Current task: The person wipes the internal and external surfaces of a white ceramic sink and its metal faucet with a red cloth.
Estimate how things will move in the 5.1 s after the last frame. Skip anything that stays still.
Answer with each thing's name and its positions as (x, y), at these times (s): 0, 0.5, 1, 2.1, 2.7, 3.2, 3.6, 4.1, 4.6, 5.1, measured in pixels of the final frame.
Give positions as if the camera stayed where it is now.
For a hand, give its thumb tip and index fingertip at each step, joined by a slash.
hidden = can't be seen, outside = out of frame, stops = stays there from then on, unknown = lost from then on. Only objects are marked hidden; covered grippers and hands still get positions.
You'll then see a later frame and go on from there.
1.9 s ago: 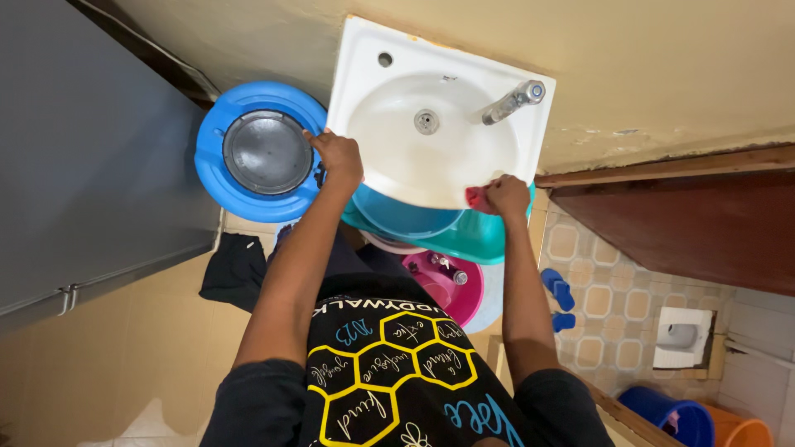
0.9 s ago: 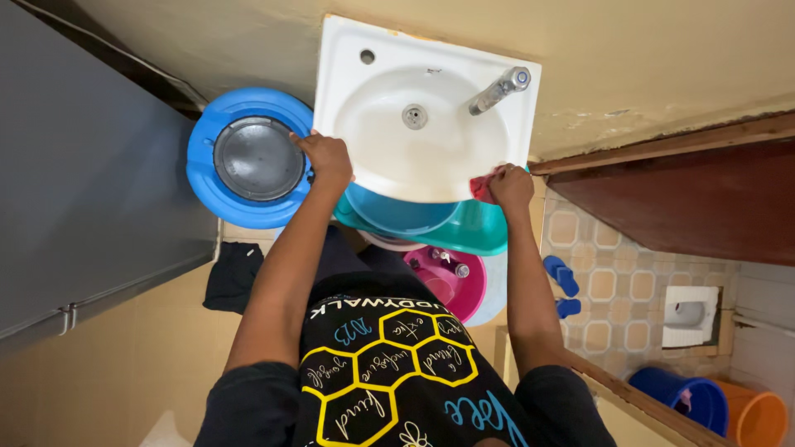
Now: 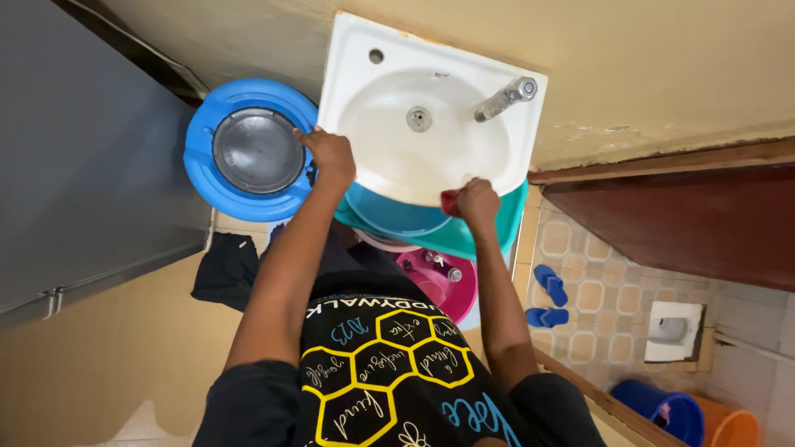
red cloth: (450, 202) (465, 198) (475, 196) (470, 198) (460, 202) (459, 199) (444, 201) (430, 207) (457, 202) (448, 202)
right hand: (467, 178)/(471, 182) (477, 181)/(485, 185) (489, 176)/(493, 179) (482, 178)/(488, 183) (474, 184)/(479, 189) (472, 185)/(478, 187) (448, 183)/(462, 185) (427, 195)/(448, 198) (463, 182)/(470, 187) (452, 178)/(461, 183)

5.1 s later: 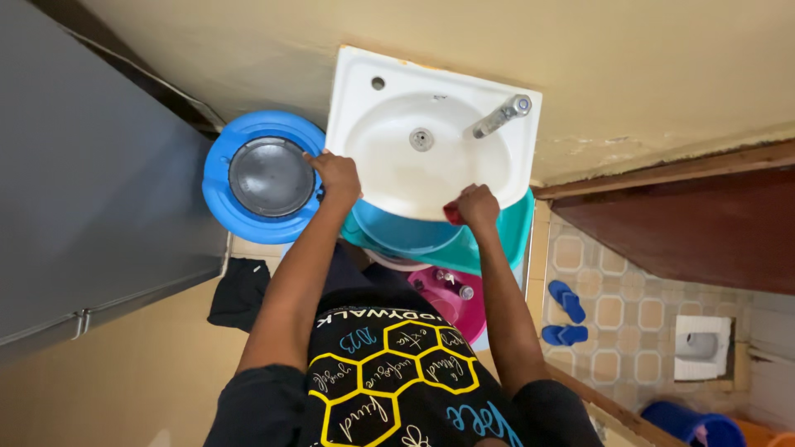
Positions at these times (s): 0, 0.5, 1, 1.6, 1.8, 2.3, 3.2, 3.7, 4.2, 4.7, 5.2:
red cloth: (452, 214) (424, 214) (401, 203) (401, 188) (418, 187) (394, 188) (447, 194) (421, 185) (404, 185) (435, 182) (442, 178)
right hand: (455, 190)/(464, 196) (415, 207)/(424, 205) (389, 192)/(391, 189) (400, 193)/(398, 191) (410, 191)/(413, 188) (386, 188)/(388, 184) (444, 162)/(449, 171) (416, 160)/(423, 172) (397, 164)/(402, 175) (432, 164)/(438, 164) (431, 166)/(439, 164)

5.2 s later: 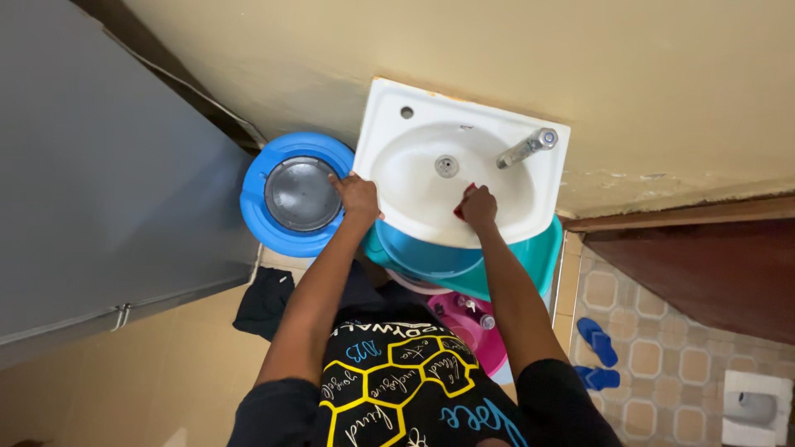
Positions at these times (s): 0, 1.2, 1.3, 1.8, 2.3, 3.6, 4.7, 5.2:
red cloth: (463, 202) (428, 193) (450, 193) (417, 198) (391, 178) (451, 170) (419, 161) (445, 182)
right hand: (453, 190)/(461, 189) (413, 193)/(412, 188) (436, 192)/(434, 184) (407, 199)/(399, 189) (386, 171)/(383, 167) (442, 152)/(443, 148) (407, 125)/(410, 127) (431, 161)/(432, 165)

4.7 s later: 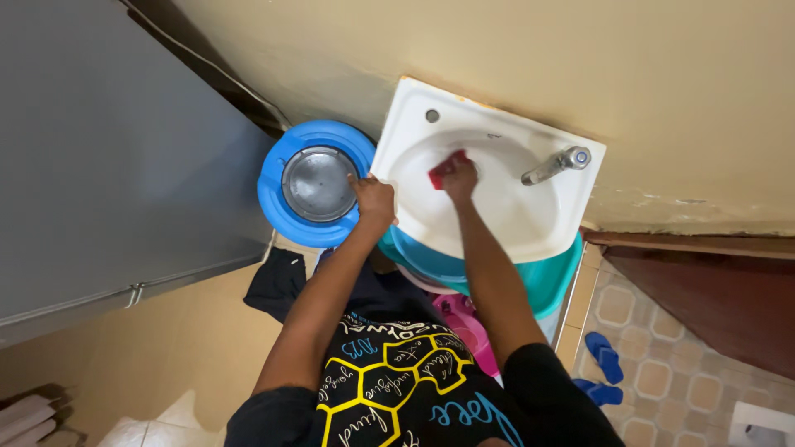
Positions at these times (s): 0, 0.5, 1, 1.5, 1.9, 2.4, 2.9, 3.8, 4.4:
red cloth: (443, 170) (469, 193) (432, 195) (473, 212) (469, 215) (430, 207) (468, 215) (434, 213) (434, 212)
right hand: (435, 132)/(438, 133) (456, 170)/(457, 174) (429, 182)/(428, 185) (463, 209)/(475, 198) (460, 204)/(468, 208) (425, 201)/(427, 201) (453, 217)/(467, 199) (427, 212)/(428, 212) (430, 211)/(430, 215)

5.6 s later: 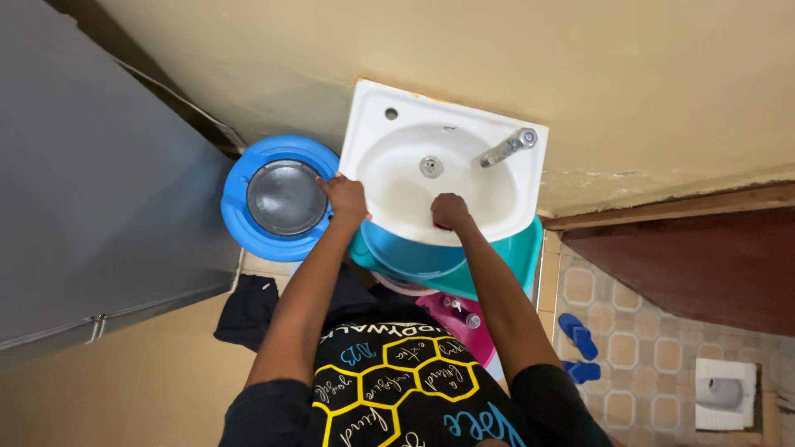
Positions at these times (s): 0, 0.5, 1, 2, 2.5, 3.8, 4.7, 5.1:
red cloth: (439, 221) (418, 213) (382, 200) (445, 196) (446, 170) (397, 195) (386, 189) (416, 177)
right hand: (426, 211)/(431, 213) (407, 213)/(404, 214) (376, 199)/(368, 191) (433, 178)/(432, 176) (441, 140)/(438, 136) (384, 189)/(380, 189) (371, 170)/(365, 162) (406, 150)/(408, 150)

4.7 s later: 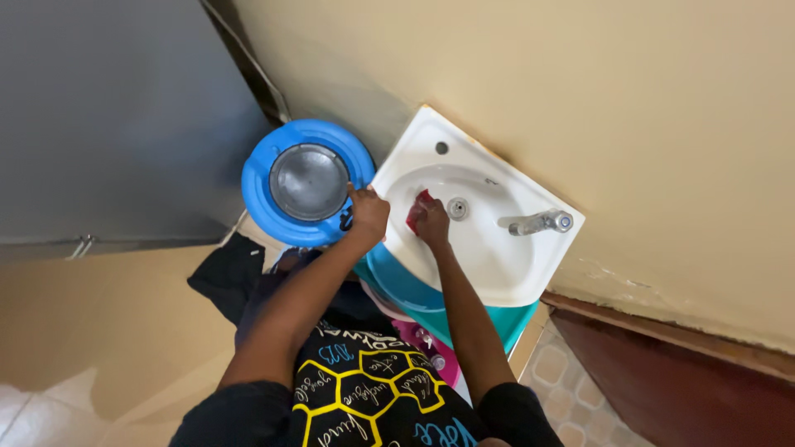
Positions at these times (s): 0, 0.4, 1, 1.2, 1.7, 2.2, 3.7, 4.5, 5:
red cloth: (417, 211) (450, 212) (449, 209) (439, 220) (455, 210) (448, 232) (443, 214) (451, 243) (447, 252)
left hand: (378, 238)/(373, 205) (379, 239)/(373, 195) (376, 217)/(372, 192) (374, 223)/(371, 197) (377, 225)/(377, 203) (377, 219)/(377, 201) (376, 220)/(377, 207) (379, 212)/(380, 201) (382, 207)/(380, 202)
right hand: (412, 188)/(409, 178) (451, 184)/(453, 184) (451, 182)/(449, 179) (437, 197)/(432, 190) (452, 187)/(450, 184) (446, 208)/(441, 202) (451, 184)/(450, 184) (450, 228)/(450, 233) (438, 237)/(437, 234)

